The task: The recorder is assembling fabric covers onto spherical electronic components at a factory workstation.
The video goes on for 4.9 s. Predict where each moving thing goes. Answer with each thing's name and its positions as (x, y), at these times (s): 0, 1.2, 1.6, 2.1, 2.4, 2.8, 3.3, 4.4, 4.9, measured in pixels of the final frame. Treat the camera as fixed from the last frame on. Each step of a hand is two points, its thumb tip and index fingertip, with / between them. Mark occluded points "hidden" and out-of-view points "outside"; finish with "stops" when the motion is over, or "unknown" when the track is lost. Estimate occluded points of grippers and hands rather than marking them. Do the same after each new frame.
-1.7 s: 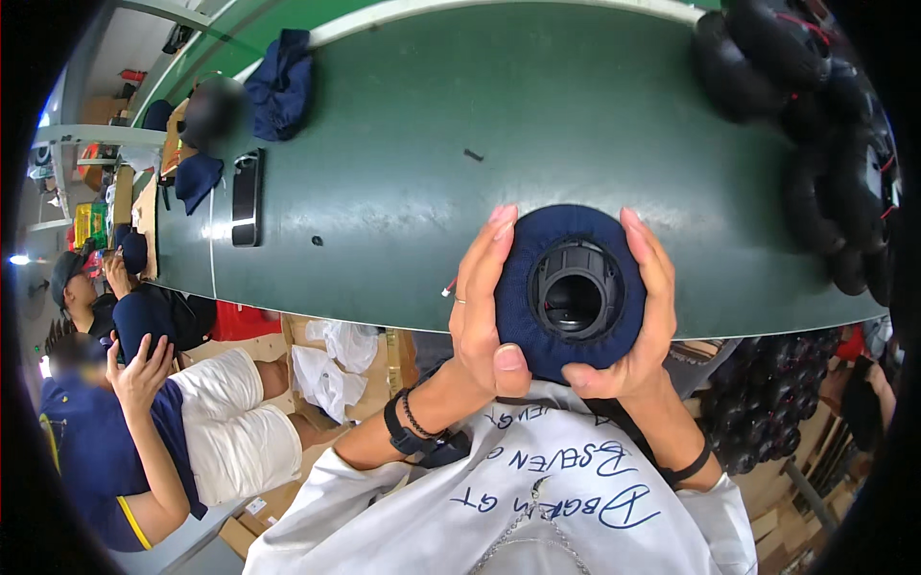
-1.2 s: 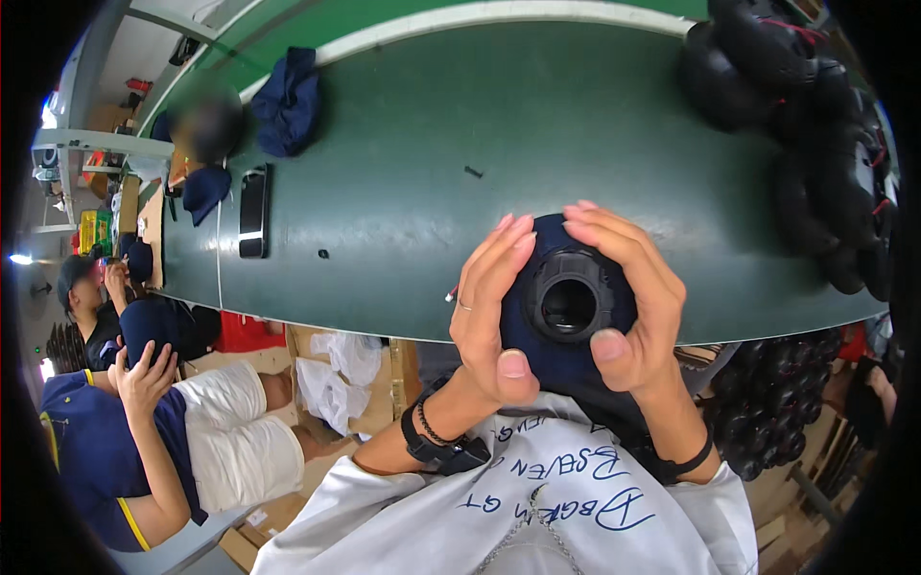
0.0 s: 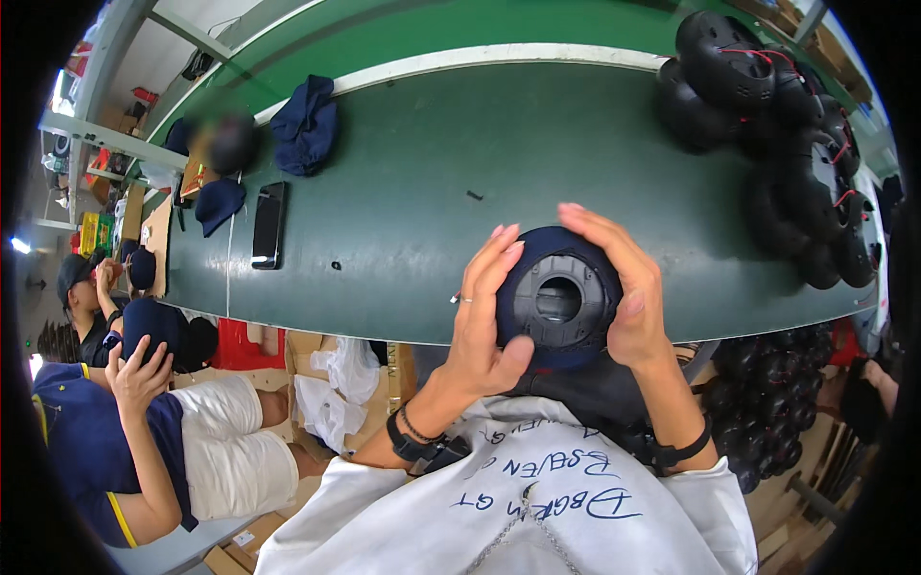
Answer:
navy fabric-covered sphere: (557, 298) (554, 329) (551, 321) (553, 313) (557, 319) (569, 243) (555, 204) (187, 230) (177, 239)
left hand: (535, 340)/(511, 240) (554, 353)/(505, 229) (526, 286)/(524, 217) (514, 279)/(538, 232) (509, 278)/(523, 225) (477, 306)/(499, 258) (516, 198)/(489, 216) (195, 225)/(200, 223) (380, 234)/(387, 221)
right hand: (631, 302)/(570, 225) (546, 345)/(590, 227) (598, 266)/(583, 218) (605, 272)/(579, 231) (611, 264)/(599, 224) (619, 307)/(630, 258) (612, 190)/(633, 209) (635, 279)/(639, 286) (678, 93)/(772, 84)

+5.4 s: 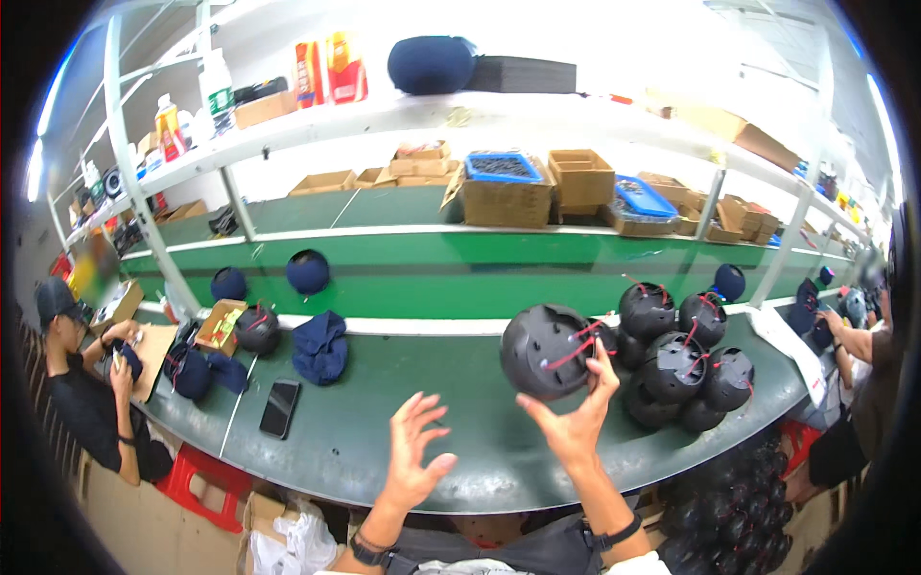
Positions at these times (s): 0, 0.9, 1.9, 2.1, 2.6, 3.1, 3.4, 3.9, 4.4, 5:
black plastic sphere with red wires: (548, 352) (470, 455) stops
navy fabric cover: (319, 349) (319, 349) (337, 368) (402, 432) (540, 479) (540, 516) (477, 515) (437, 526) (460, 510) (481, 525)
left hand: (454, 460)/(414, 396) (470, 500)/(428, 428) (325, 376)/(323, 370) (353, 412)/(362, 402) (498, 545)/(487, 481) (515, 530)/(526, 512) (460, 534)/(471, 524) (430, 520)/(455, 527) (442, 513)/(451, 518) (451, 497)/(457, 498)
right hand: (523, 401)/(590, 362) (492, 473)/(527, 419) (530, 478)/(570, 420) (504, 477)/(527, 416) (508, 496)/(533, 482) (526, 556)/(542, 508) (501, 539)/(511, 510) (502, 503)/(484, 495) (500, 490)/(486, 495) (456, 524)/(436, 527)

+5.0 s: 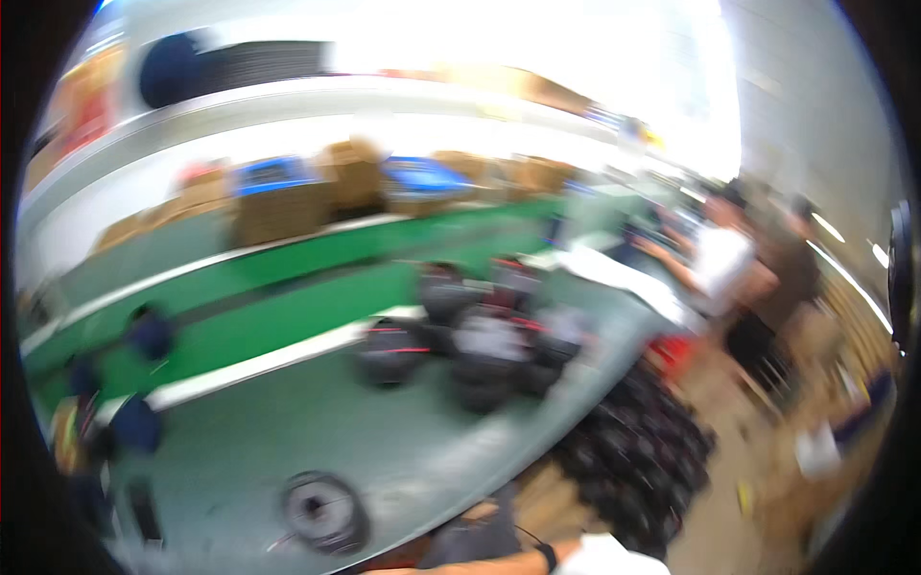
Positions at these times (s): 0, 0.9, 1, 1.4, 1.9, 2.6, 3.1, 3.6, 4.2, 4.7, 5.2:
navy fabric cover: (382, 574) outside outside outside outside outside outside hidden hidden hidden hidden
left hand: (330, 557)/(339, 554) outside outside outside outside outside outside outside outside/(298, 570) outside outside
right hand: outside (441, 543)/(430, 565) (432, 549)/(425, 573) outside outside outside/(379, 562) outside/(394, 564) outside (403, 572)/(387, 567) outside/(366, 568) outside/(382, 568)

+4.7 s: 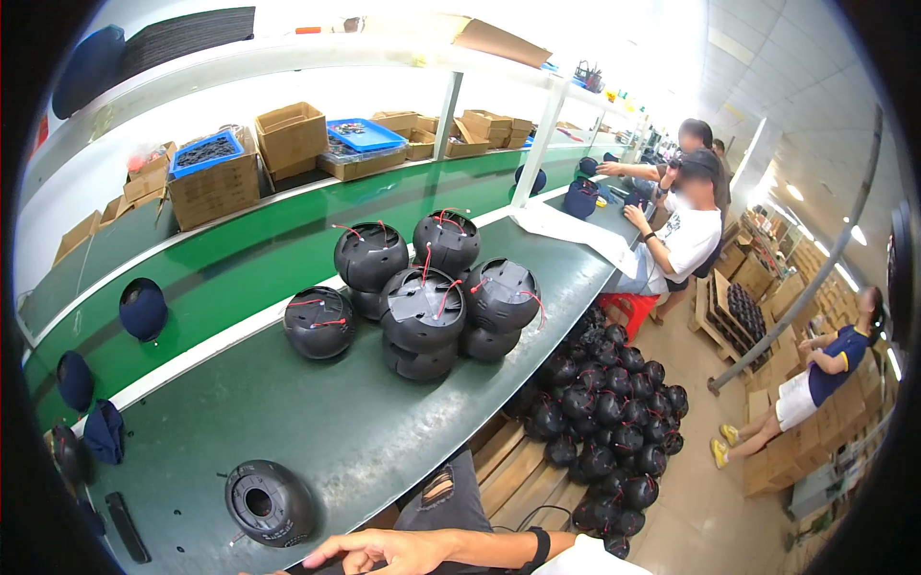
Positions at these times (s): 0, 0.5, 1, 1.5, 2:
black plastic sphere with red wires: (271, 503) (271, 503) (271, 503) (271, 501) (298, 522)
left hand: outside outside outside (302, 536)/(214, 466) (335, 563)/(256, 492)
right hand: outside/(313, 564) outside/(327, 563) outside outside outside

